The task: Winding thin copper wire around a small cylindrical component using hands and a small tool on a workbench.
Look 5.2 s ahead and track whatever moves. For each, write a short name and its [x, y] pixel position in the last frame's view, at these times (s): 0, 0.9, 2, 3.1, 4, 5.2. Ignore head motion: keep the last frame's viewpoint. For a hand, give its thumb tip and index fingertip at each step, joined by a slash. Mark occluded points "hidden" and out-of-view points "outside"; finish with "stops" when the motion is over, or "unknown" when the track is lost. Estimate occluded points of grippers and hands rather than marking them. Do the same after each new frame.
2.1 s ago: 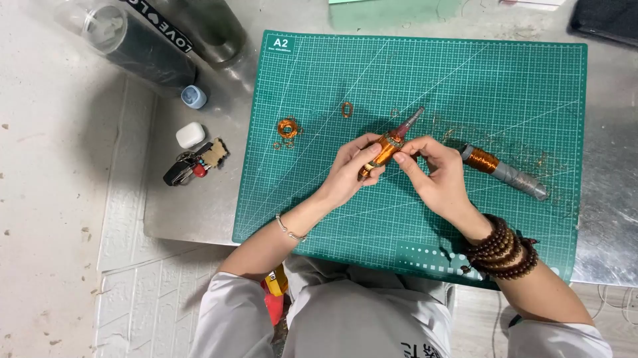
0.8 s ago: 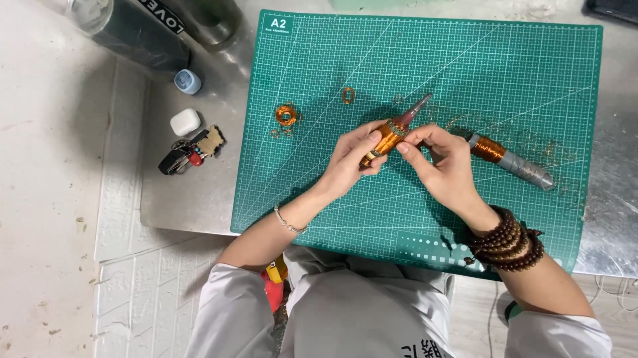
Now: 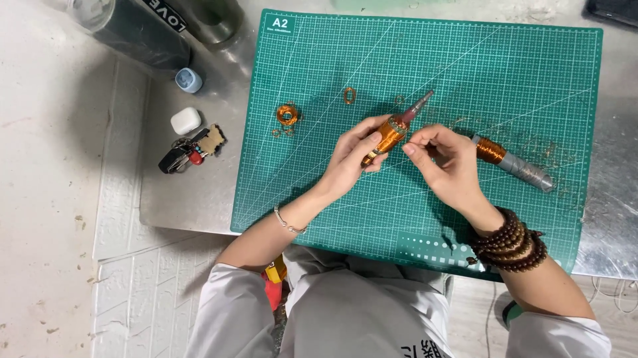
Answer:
left hand: [376, 137]/[394, 121] [389, 141]/[390, 114] [377, 134]/[387, 116] [381, 137]/[401, 127] [390, 144]/[403, 128] [381, 136]/[405, 131]

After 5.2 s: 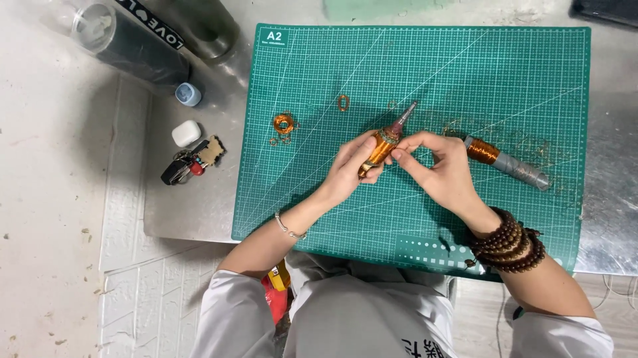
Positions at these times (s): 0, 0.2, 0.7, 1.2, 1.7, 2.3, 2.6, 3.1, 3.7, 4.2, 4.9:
left hand: [374, 140]/[398, 135] [369, 138]/[393, 144] [373, 144]/[392, 146] [373, 137]/[392, 137] [383, 143]/[397, 136] [380, 142]/[395, 132] [374, 137]/[394, 130] [379, 142]/[394, 133] [376, 139]/[386, 129] [381, 146]/[389, 133] [374, 143]/[386, 127]
right hand: [396, 155]/[393, 152] [393, 158]/[390, 154] [392, 156]/[388, 154] [391, 153]/[389, 149] [390, 150]/[389, 148] [392, 149]/[391, 148] [392, 147]/[392, 148] [391, 151]/[389, 149] [391, 157]/[387, 154] [400, 157]/[396, 162] [415, 143]/[409, 151]

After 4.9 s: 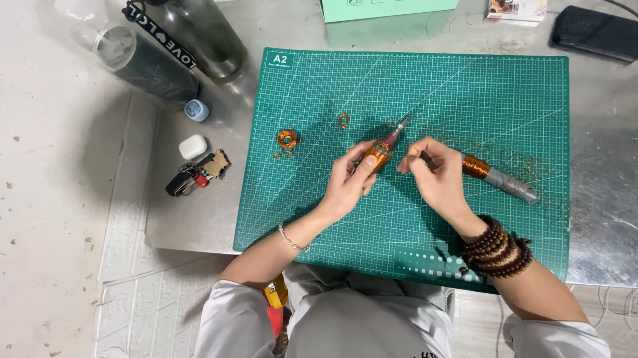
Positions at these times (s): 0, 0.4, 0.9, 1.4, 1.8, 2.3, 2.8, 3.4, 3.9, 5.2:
right hand: [412, 158]/[406, 165] [393, 166]/[392, 146] [389, 168]/[388, 160] [392, 171]/[390, 168] [392, 169]/[391, 169] [399, 172]/[397, 175] [399, 168]/[398, 170] [398, 170]/[399, 170] [405, 165]/[403, 166] [436, 150]/[435, 153]

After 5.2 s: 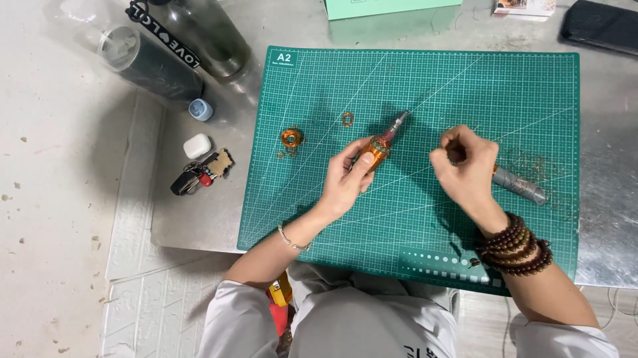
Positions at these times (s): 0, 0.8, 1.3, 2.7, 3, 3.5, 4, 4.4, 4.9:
copper-wound cylindrical component with tapered metal tip: [378, 149] [359, 135] [341, 126] [279, 105] [267, 102] [323, 117] [379, 144] [381, 146] [381, 150]
left hand: [369, 156]/[380, 141] [351, 143]/[364, 133] [331, 131]/[346, 127] [267, 110]/[288, 96] [254, 108]/[276, 95] [322, 125]/[323, 105] [375, 151]/[381, 138] [373, 149]/[386, 141] [374, 150]/[390, 142]
right hand: [441, 149]/[441, 152] [475, 131]/[477, 137] [500, 122]/[503, 127] [571, 97]/[568, 109] [588, 92]/[588, 109] [535, 100]/[559, 64] [400, 154]/[418, 115] [397, 152]/[397, 153] [400, 159]/[399, 155]

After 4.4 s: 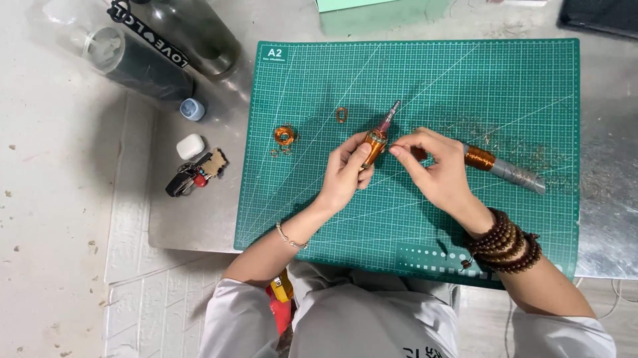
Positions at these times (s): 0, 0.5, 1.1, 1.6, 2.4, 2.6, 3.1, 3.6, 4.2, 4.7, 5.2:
left hand: [368, 145]/[380, 137] [368, 147]/[385, 138] [370, 145]/[389, 133] [374, 152]/[392, 143] [378, 152]/[392, 138] [379, 155]/[392, 141] [372, 152]/[393, 139] [377, 154]/[393, 145] [376, 151]/[389, 140] [373, 145]/[383, 140] [370, 148]/[376, 153]
right hand: [391, 148]/[391, 149] [395, 155]/[394, 152] [395, 153]/[396, 152] [389, 159]/[395, 162] [388, 158]/[394, 161] [387, 159]/[391, 163] [388, 155]/[389, 160] [384, 157]/[389, 164] [389, 156]/[396, 153] [387, 152]/[395, 157] [386, 154]/[392, 162]

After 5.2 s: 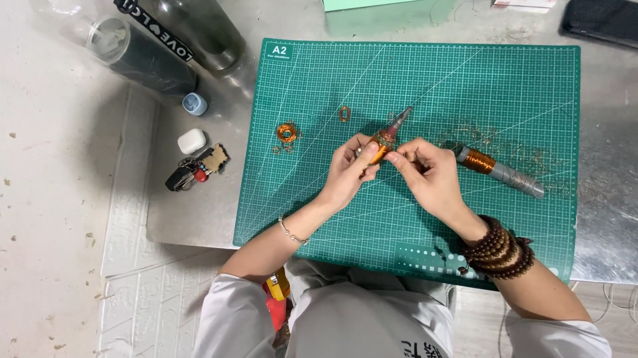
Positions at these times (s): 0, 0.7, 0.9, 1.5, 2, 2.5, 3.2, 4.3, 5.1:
left hand: [373, 147]/[379, 152] [370, 145]/[384, 145] [372, 146]/[384, 148] [373, 147]/[392, 149] [379, 150]/[389, 146] [370, 144]/[391, 152] [375, 148]/[386, 161] [371, 145]/[392, 144] [377, 150]/[394, 138]

